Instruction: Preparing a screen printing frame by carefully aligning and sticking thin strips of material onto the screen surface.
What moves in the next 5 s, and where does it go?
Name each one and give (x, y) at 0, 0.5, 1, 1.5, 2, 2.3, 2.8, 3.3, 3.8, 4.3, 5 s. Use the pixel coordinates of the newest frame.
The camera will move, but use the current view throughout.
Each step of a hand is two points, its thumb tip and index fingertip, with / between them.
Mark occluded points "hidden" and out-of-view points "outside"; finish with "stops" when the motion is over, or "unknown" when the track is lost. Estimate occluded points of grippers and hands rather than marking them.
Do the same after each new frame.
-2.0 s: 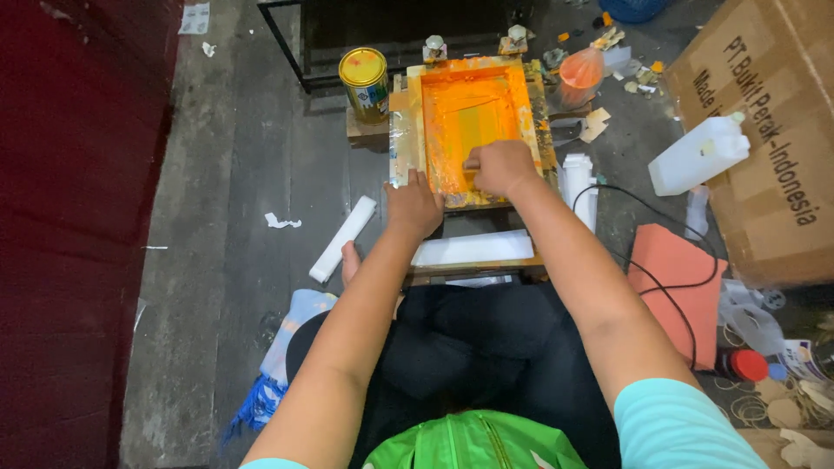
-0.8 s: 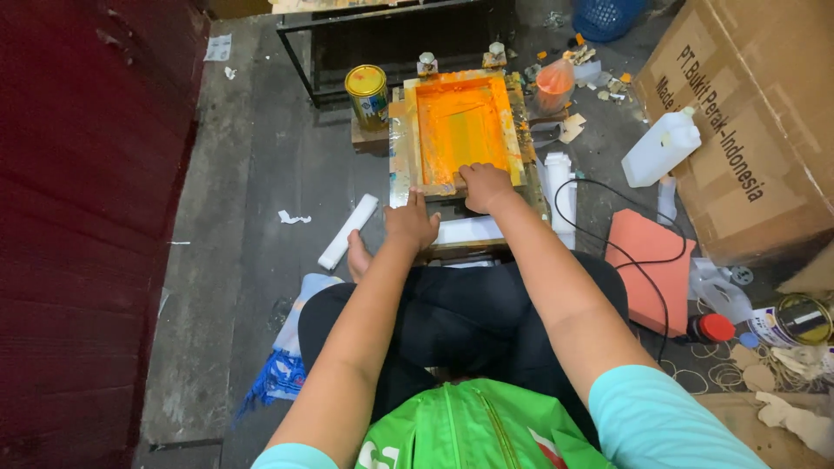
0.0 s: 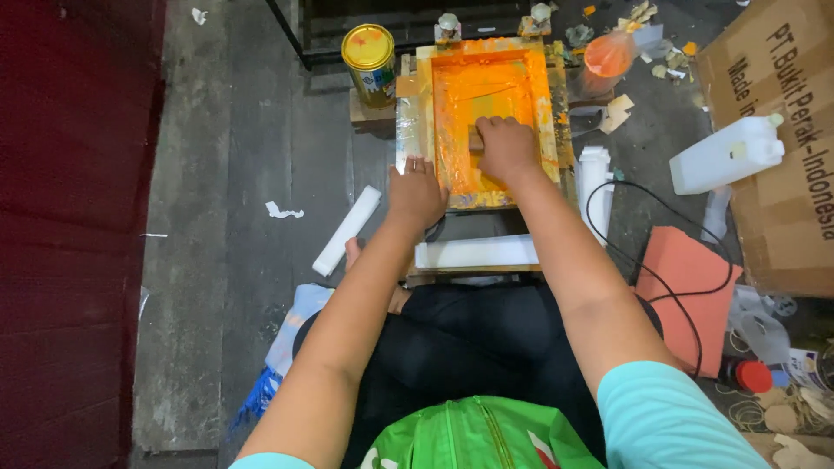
wooden squeegee: (485, 141) (495, 188) (556, 176) (544, 188) (543, 182) (546, 178) (571, 127) (572, 128) (569, 136) (562, 162) (556, 182)
orange-inked screen printing frame: (487, 122) (487, 122) (487, 122) (487, 122) (488, 125) (492, 122) (502, 100) (504, 101) (503, 104) (503, 116) (502, 130)
translucent white strip: hidden hidden hidden hidden hidden hidden (490, 184) (486, 177) (487, 192) (485, 225) (493, 227)
left hand: (445, 187)/(429, 163) (447, 213)/(435, 187) (454, 231)/(436, 194) (452, 228)/(427, 188) (450, 228)/(423, 187) (437, 224)/(411, 192) (474, 215)/(476, 202) (486, 212)/(490, 192) (470, 229)/(475, 214) (433, 244)/(449, 230) (423, 243)/(440, 243)
right hand: (494, 158)/(480, 128) (502, 199)/(487, 184) (552, 198)/(530, 162) (521, 210)/(521, 171) (518, 208)/(518, 168) (522, 203)/(521, 168) (530, 164)/(553, 134) (532, 164)/(555, 132) (532, 170)/(554, 138) (529, 189)/(544, 151) (525, 225)/(529, 166)

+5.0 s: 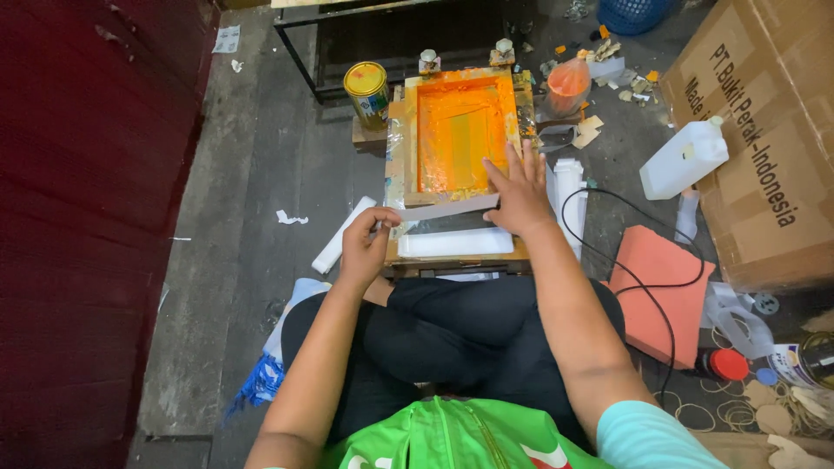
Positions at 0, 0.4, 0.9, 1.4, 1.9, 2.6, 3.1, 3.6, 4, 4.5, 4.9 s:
translucent white strip: (447, 207) (438, 207) (426, 213) (436, 212) (440, 208) (451, 222) (473, 238) (458, 227) (432, 221) (414, 221) (399, 244)
left hand: (387, 220)/(399, 217) (377, 225)/(385, 214) (382, 227)/(385, 215) (380, 226)/(376, 201) (377, 219)/(382, 208) (385, 222)/(395, 218) (416, 240)/(422, 238) (401, 231)/(406, 230) (380, 225)/(380, 228) (361, 222)/(364, 226) (381, 255)/(392, 251)
right hand: (486, 216)/(485, 164) (477, 215)/(474, 216) (466, 210)/(477, 183) (485, 203)/(491, 183) (478, 201)/(475, 182) (441, 225)/(434, 205) (421, 240)/(411, 229) (440, 225)/(432, 215) (461, 213)/(458, 204) (464, 215)/(456, 208) (453, 244)/(446, 227)

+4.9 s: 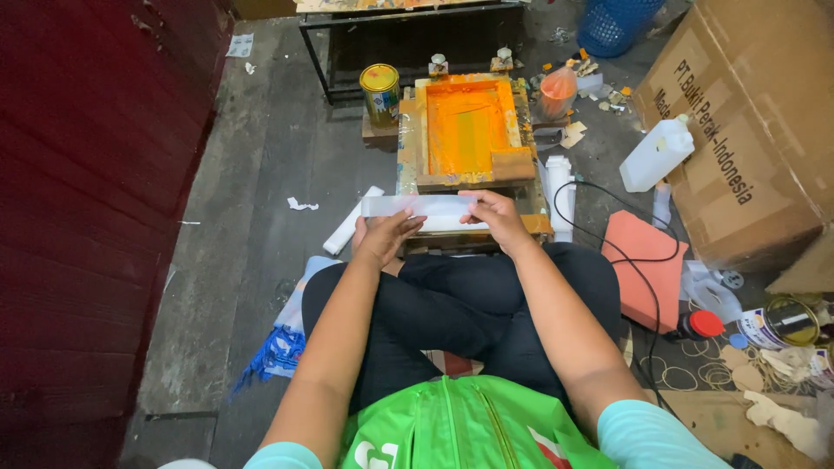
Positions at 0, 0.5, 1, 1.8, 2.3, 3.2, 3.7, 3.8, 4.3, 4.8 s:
translucent white strip: (420, 206) (414, 212) (452, 204) (462, 210) (468, 209) (463, 196) (482, 229) (482, 231) (469, 225) (430, 215)
left hand: (409, 207)/(413, 212) (430, 213)/(418, 207) (399, 201)/(394, 192) (394, 226)/(399, 213) (406, 218)/(413, 203) (414, 210)/(407, 191) (432, 229)/(422, 217) (435, 232)/(426, 223) (420, 224)/(410, 216) (382, 213)/(372, 209)
right hand: (468, 205)/(460, 193) (462, 226)/(456, 208) (509, 206)/(508, 193) (535, 219)/(527, 211) (531, 205)/(526, 211) (510, 196)/(503, 199) (440, 226)/(433, 213) (436, 229)/(428, 215) (452, 221)/(445, 208) (461, 213)/(456, 204)

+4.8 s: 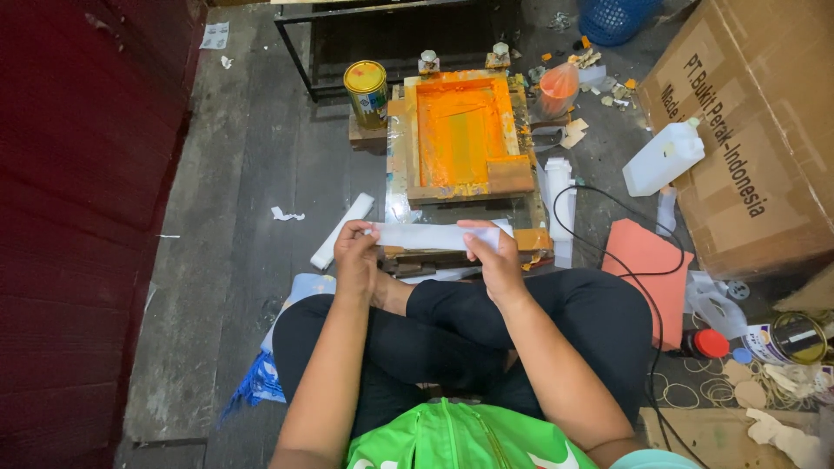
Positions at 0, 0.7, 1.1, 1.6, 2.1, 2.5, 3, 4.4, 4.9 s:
translucent white strip: (433, 236) (409, 232) (394, 246) (413, 247) (422, 241) (445, 236) (454, 233) (336, 216) (338, 221)
left hand: (379, 232)/(368, 227) (371, 229)/(384, 208) (437, 252)/(435, 231) (440, 252)/(422, 227) (403, 236)/(399, 228) (391, 234)/(388, 229) (391, 233)/(387, 227) (305, 243)/(308, 242) (316, 248)/(310, 244)
right hand: (468, 236)/(462, 225) (470, 234)/(462, 224) (445, 251)/(436, 238) (446, 255)/(440, 241) (475, 246)/(467, 231) (501, 237)/(497, 219) (511, 228)/(509, 215) (357, 180)/(347, 177) (359, 191)/(351, 186)

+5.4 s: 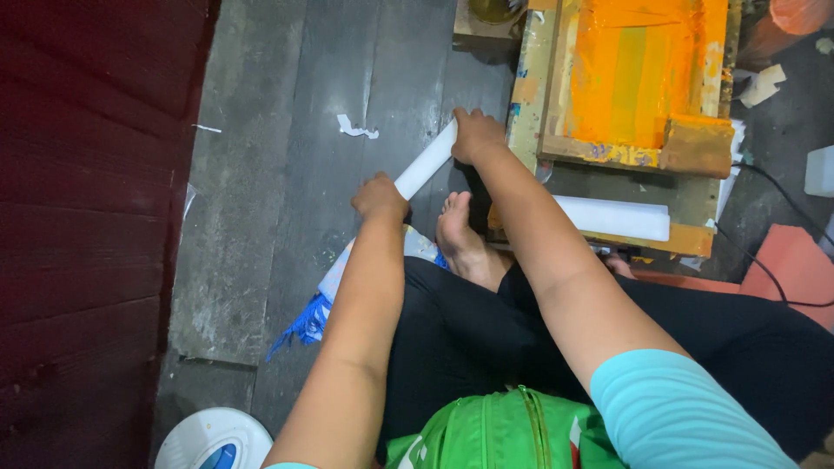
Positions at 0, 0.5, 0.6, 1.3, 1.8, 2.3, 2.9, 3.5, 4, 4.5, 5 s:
translucent white strip: (426, 160) (427, 164) (425, 164) (426, 167) (427, 167) (439, 172) stops
left hand: (396, 201)/(382, 188) (395, 208)/(387, 195) (396, 207)/(387, 194) (392, 213)/(389, 205) (393, 209)/(390, 205) (423, 201)/(388, 180) (575, 242)/(575, 183) (565, 238)/(574, 199) (562, 234)/(566, 203) (550, 230)/(555, 201) (555, 231)/(556, 202)
right hand: (455, 146)/(457, 114) (452, 153)/(458, 121) (448, 154)/(457, 123) (448, 156)/(457, 124) (452, 154)/(456, 121) (493, 179)/(481, 127) (672, 255)/(677, 205) (650, 240)/(642, 197) (665, 233)/(650, 205) (671, 241)/(658, 210) (678, 257)/(673, 230)

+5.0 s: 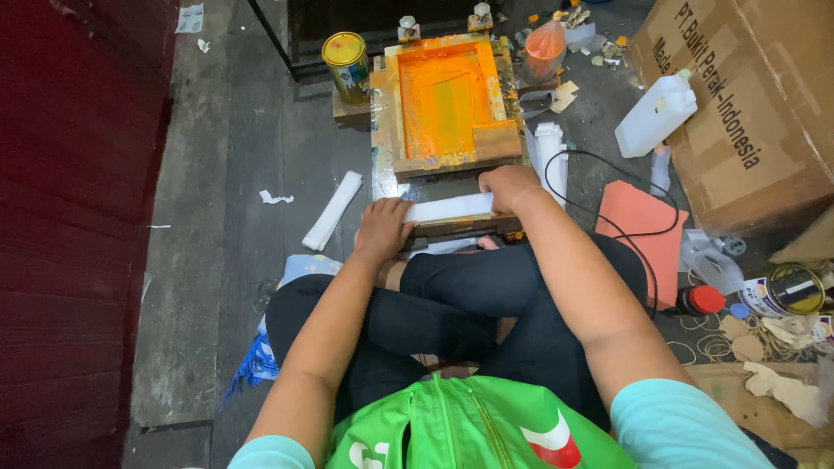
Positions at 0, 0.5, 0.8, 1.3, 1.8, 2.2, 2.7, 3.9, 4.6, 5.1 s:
translucent white strip: (448, 207) (448, 205) (449, 204) (446, 185) (448, 172) (446, 168) (472, 183) (470, 187) (442, 185) (424, 182)
left hand: (416, 223)/(411, 202) (416, 222)/(410, 200) (418, 221)/(411, 198) (410, 204)/(402, 183) (395, 188)/(382, 167) (391, 183)/(386, 172) (412, 190)/(407, 183) (414, 193)/(410, 184) (389, 189)/(388, 179) (371, 188)/(370, 177)
right hand: (495, 212)/(488, 196) (495, 209)/(488, 191) (498, 207)/(490, 190) (488, 193)/(484, 172) (486, 164)/(485, 155) (475, 158)/(469, 141) (443, 182)/(436, 167) (452, 180)/(443, 171) (458, 177)/(450, 167) (461, 171)/(456, 161)

